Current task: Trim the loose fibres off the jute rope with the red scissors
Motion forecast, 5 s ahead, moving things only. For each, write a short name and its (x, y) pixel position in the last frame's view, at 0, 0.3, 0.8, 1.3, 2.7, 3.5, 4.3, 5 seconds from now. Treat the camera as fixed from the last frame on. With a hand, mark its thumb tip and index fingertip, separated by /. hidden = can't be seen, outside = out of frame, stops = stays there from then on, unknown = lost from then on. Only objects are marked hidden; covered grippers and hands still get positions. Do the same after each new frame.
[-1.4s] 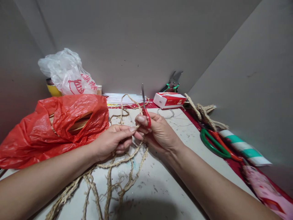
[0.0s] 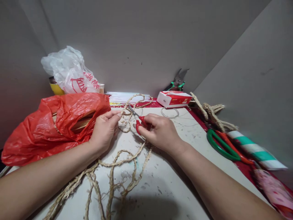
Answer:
right hand: (139, 126)/(147, 131) (139, 126)/(143, 124) (139, 126)/(144, 124) (137, 127)/(143, 125) (136, 129)/(145, 134) (136, 129)/(143, 132) (138, 126)/(140, 123) (137, 127)/(143, 128)

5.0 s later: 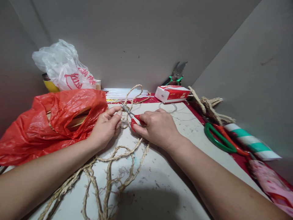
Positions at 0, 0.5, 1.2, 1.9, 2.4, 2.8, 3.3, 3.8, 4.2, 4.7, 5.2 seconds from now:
small red-handled scissors: (132, 116) (137, 111) (135, 114) (136, 113) (133, 116) (136, 112) (133, 116) (133, 116) (133, 116) (137, 112) (145, 105)
left hand: (125, 113)/(124, 111) (122, 110)/(125, 109) (121, 114)/(124, 109) (120, 114)/(123, 108) (119, 113)/(122, 111) (120, 113)/(125, 111) (122, 116)/(125, 116) (119, 113)/(121, 113) (118, 114)/(120, 113) (119, 112)/(123, 114) (126, 116)/(128, 119)
right hand: (134, 123)/(141, 124) (139, 118)/(145, 126) (137, 119)/(143, 125) (138, 118)/(143, 125) (134, 124)/(142, 127) (138, 119)/(144, 126) (135, 121)/(142, 126) (136, 124)/(144, 129) (134, 123)/(141, 130) (139, 118)/(147, 127) (136, 110)/(140, 119)

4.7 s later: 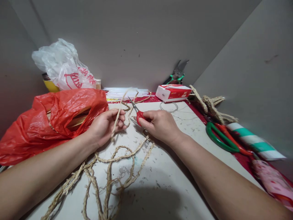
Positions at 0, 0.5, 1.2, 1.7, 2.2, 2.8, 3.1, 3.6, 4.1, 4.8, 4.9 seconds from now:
small red-handled scissors: (138, 112) (146, 104) (168, 89) (132, 115) (131, 115) (132, 117) stops
left hand: (119, 112)/(124, 113) (127, 115)/(128, 119) (134, 119)/(133, 123) (123, 111)/(121, 113) (122, 112)/(122, 110) (121, 112)/(120, 109) (120, 110)/(119, 110) (121, 110)/(120, 109) stops
right hand: (140, 118)/(147, 127) (136, 109)/(140, 119) (156, 93)/(154, 97) (135, 124)/(141, 126) (133, 123)/(141, 123) (134, 122)/(140, 129) (133, 124)/(141, 128) (134, 121)/(139, 128) (131, 125)/(140, 126) (132, 124)/(139, 127) (133, 123)/(139, 128)

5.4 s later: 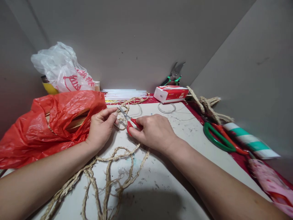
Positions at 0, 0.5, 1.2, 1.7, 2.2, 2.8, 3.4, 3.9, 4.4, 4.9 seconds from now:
small red-handled scissors: (129, 120) (129, 120) (128, 119) (131, 118) (133, 115) (142, 106) (148, 101) (155, 97) (159, 94) (156, 96)
braided jute rope: (119, 158) (119, 158) (119, 159) (120, 159) (120, 158) (121, 160) (122, 159) (123, 159) (122, 168) (121, 168)
left hand: (118, 113)/(119, 109) (119, 112)/(118, 109) (118, 112)/(118, 110) (119, 113)/(118, 111) (119, 113)/(119, 111) (131, 122)/(135, 125) (133, 122)/(134, 125) (133, 123)/(132, 127) (133, 121)/(145, 126) (133, 121)/(136, 117)
right hand: (130, 127)/(138, 131) (131, 126)/(138, 131) (131, 127)/(138, 128) (132, 123)/(139, 127) (135, 121)/(139, 128) (133, 114)/(136, 119) (139, 108)/(144, 115) (143, 103)/(148, 112) (148, 99)/(149, 106) (145, 101)/(147, 109)

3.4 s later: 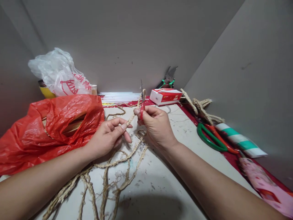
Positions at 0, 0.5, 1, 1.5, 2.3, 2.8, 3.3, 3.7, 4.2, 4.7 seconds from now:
small red-handled scissors: (142, 105) (148, 101) (152, 98) (149, 100) (127, 119) (126, 121) (126, 122) (125, 122) (128, 118) (125, 121)
braided jute rope: (118, 162) (119, 162) (118, 170) (117, 170) (116, 168) stops
left hand: (129, 125)/(129, 128) (128, 126)/(128, 130) (128, 124)/(140, 129) (128, 124)/(131, 120) (116, 114)/(115, 114) (116, 114)/(115, 115) (114, 116)/(114, 113) (114, 115)/(114, 112) (113, 113)/(113, 112) (113, 113)/(111, 112)
right hand: (134, 111)/(139, 118) (138, 107)/(143, 115) (142, 103)/(143, 110) (139, 105)/(141, 112) (130, 127)/(138, 129) (128, 128)/(135, 125) (130, 126)/(134, 133) (128, 128)/(136, 131) (131, 123)/(136, 130) (129, 127)/(136, 130)

